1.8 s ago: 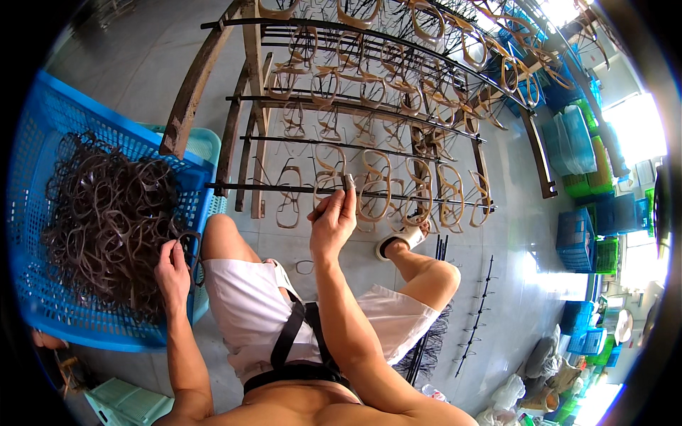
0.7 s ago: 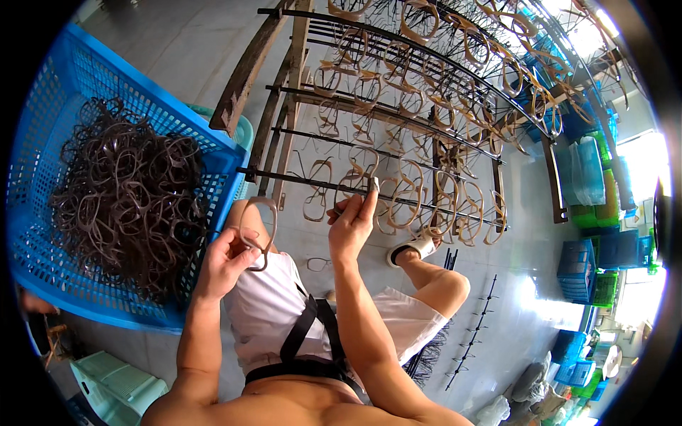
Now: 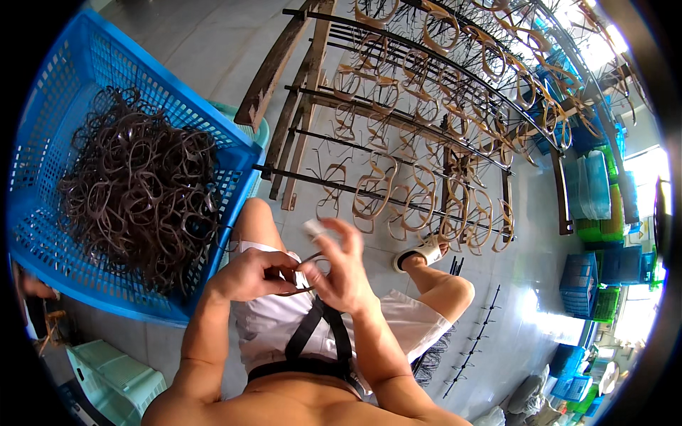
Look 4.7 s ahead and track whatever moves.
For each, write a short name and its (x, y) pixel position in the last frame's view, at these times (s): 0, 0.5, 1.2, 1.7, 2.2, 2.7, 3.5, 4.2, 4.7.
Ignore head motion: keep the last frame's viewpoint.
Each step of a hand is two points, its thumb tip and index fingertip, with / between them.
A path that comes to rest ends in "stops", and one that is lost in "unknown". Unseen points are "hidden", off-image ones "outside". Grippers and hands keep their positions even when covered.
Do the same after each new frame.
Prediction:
brown eyeglass frame: (298, 275) (341, 179) (340, 180) (327, 172) (325, 173) (330, 185) hidden hidden hidden
left hand: (290, 280)/(296, 262) (295, 181)/(293, 170) (319, 181)/(316, 174) (310, 180)/(314, 176) (305, 175)/(310, 178) (286, 169)/(286, 164) unknown
right hand: (311, 256)/(334, 217) (344, 200)/(351, 187) (341, 191)/(349, 182) (328, 187)/(330, 180) (324, 190)/(332, 177) (364, 275)/(369, 252) (608, 261)/(618, 260) unknown

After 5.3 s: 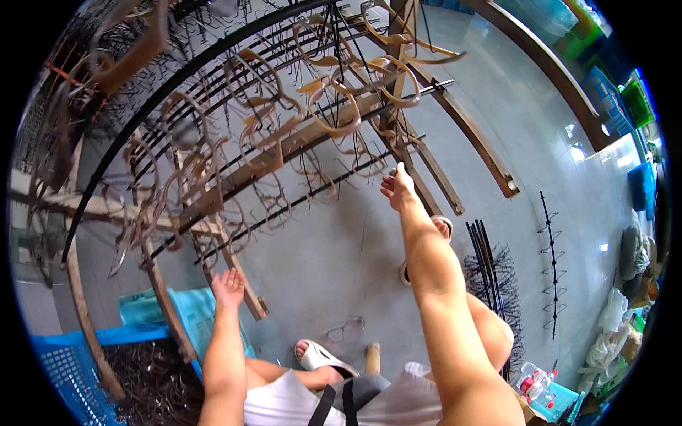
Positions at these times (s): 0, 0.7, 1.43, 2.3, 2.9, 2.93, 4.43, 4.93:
black hook rod: (304, 198) (351, 248) (328, 255) (340, 236) stops
brown eyeglass frame: hidden hidden hidden (199, 414) (549, 275) (557, 257) (472, 195) (477, 193)
left hand: (216, 272)/(227, 270) (209, 270)/(214, 262) (201, 334)/(209, 325) (218, 417)/(212, 415) (191, 372)/(181, 365) (189, 370)/(182, 364) (187, 380)/(191, 382) (186, 381)/(191, 384)
right hand: (399, 161)/(389, 170) (444, 217)/(440, 217) (503, 171)/(495, 173) (248, 406)/(232, 392) (550, 300)/(530, 301) (562, 276)/(544, 277) (497, 203)/(490, 193) (501, 203)/(494, 186)

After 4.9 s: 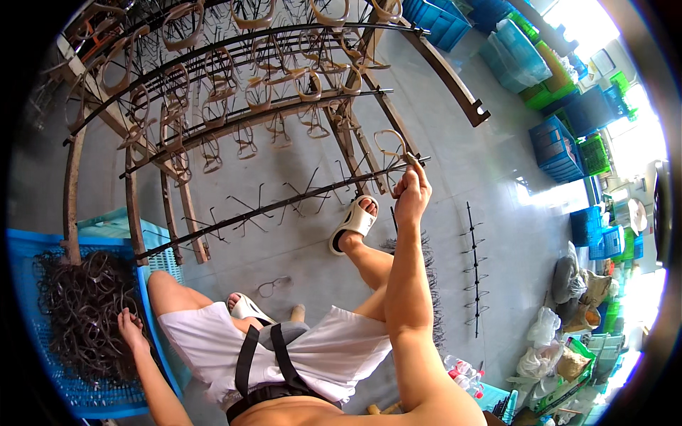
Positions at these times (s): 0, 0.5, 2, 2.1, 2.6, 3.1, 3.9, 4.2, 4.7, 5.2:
right hand: (409, 168)/(406, 158) (407, 167)/(400, 159) (399, 178)/(396, 168) (398, 177)/(396, 168) (415, 172)/(415, 179) (415, 167)/(411, 173) (405, 150)/(405, 147) (404, 153)/(401, 152) (400, 158)/(399, 158) (410, 156)/(408, 154)

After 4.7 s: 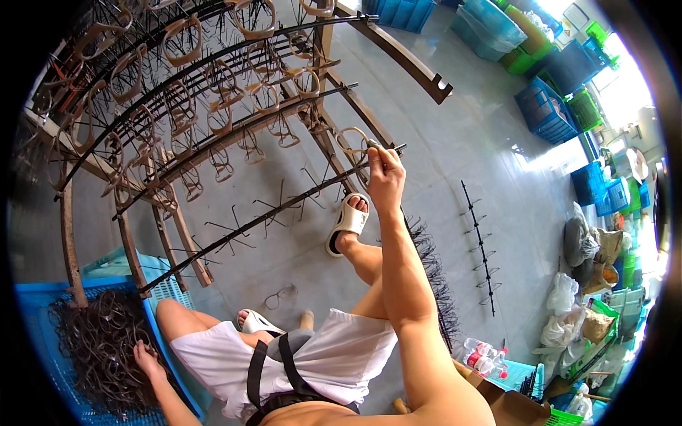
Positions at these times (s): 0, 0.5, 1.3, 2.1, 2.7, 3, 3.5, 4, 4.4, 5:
brown eyeglass frame: hidden hidden hidden (344, 165) (331, 167) (328, 169) (321, 175) (323, 175) stops
brown eyeglass frame: hidden hidden hidden hidden hidden hidden hidden (207, 349) (304, 204) (292, 196)
left hand: (138, 340)/(142, 343) (137, 338)/(141, 342) (156, 360)/(157, 353) (135, 341)/(131, 338) (141, 340)/(139, 339) (140, 340)/(138, 339) (129, 338)/(133, 336) (193, 362)/(195, 356) (148, 347)/(140, 339) (133, 343)/(132, 339)
right hand: (372, 152)/(372, 151) (382, 148)/(381, 145) (226, 282)/(215, 257) (362, 169)/(355, 168) (355, 169)/(345, 168) (349, 170)/(340, 167) (340, 177)/(338, 172) (232, 301)/(218, 275) (310, 208)/(303, 206) (304, 201)/(301, 195)

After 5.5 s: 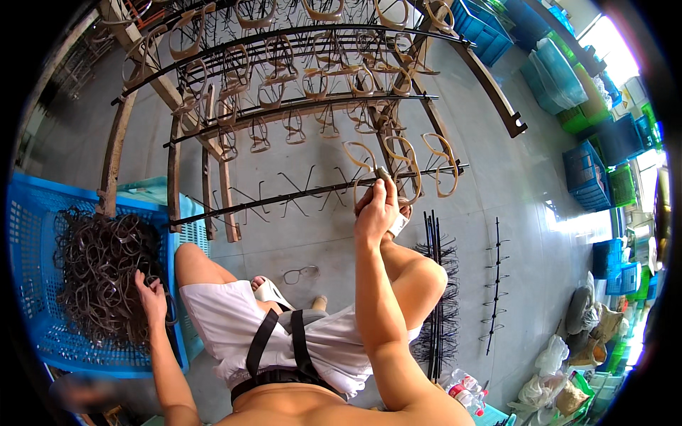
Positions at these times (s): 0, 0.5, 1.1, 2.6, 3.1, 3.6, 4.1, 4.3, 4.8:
brown eyeglass frame: (362, 174) (354, 174) (348, 177) (353, 177) (356, 178) (370, 172) (358, 177) stops
brown eyeglass frame: hidden hidden hidden hidden hidden hidden hidden (156, 276) (311, 200)
left hand: (157, 284)/(138, 269) (151, 280)/(139, 269) (156, 274)/(142, 271) (349, 201)/(345, 191) (351, 196)/(350, 195) (359, 188)/(364, 194) (164, 278)/(157, 273) (161, 283)/(161, 282) (133, 299)/(119, 295)
right hand: (381, 180)/(375, 177) (372, 184)/(370, 173) (364, 187)/(364, 176) (363, 195)/(360, 196) (368, 192)/(360, 197) (385, 186)/(374, 196) (279, 234)/(287, 213) (201, 282)/(202, 268) (322, 223)/(320, 214)

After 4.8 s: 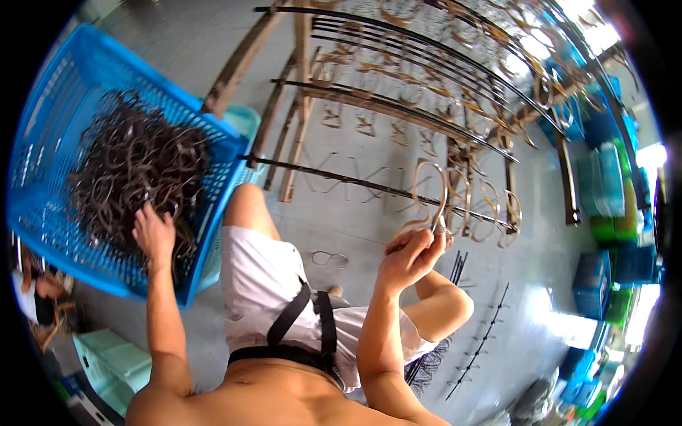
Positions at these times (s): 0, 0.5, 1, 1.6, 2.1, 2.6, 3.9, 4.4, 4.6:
brown eyeglass frame: (428, 208) (416, 194) (411, 190) (397, 190) (400, 190) (409, 191) (417, 190) stops
brown eyeglass frame: hidden hidden (184, 222) (222, 196) (240, 202) (276, 223) (373, 182) (373, 174) (375, 175)
left hand: (162, 213)/(147, 202) (151, 212)/(141, 206) (177, 208)/(174, 196) (222, 203)/(220, 198) (239, 208)/(236, 204) (272, 233)/(273, 228) (177, 205)/(174, 184) (204, 217)/(200, 211) (190, 211)/(189, 205)
right hand: (425, 231)/(424, 222) (432, 209)/(426, 203) (421, 207)/(420, 195) (405, 204)/(410, 192) (407, 200)/(409, 191) (410, 203)/(420, 196) (383, 198)/(382, 191) (384, 192)/(381, 183) (384, 191)/(380, 181)

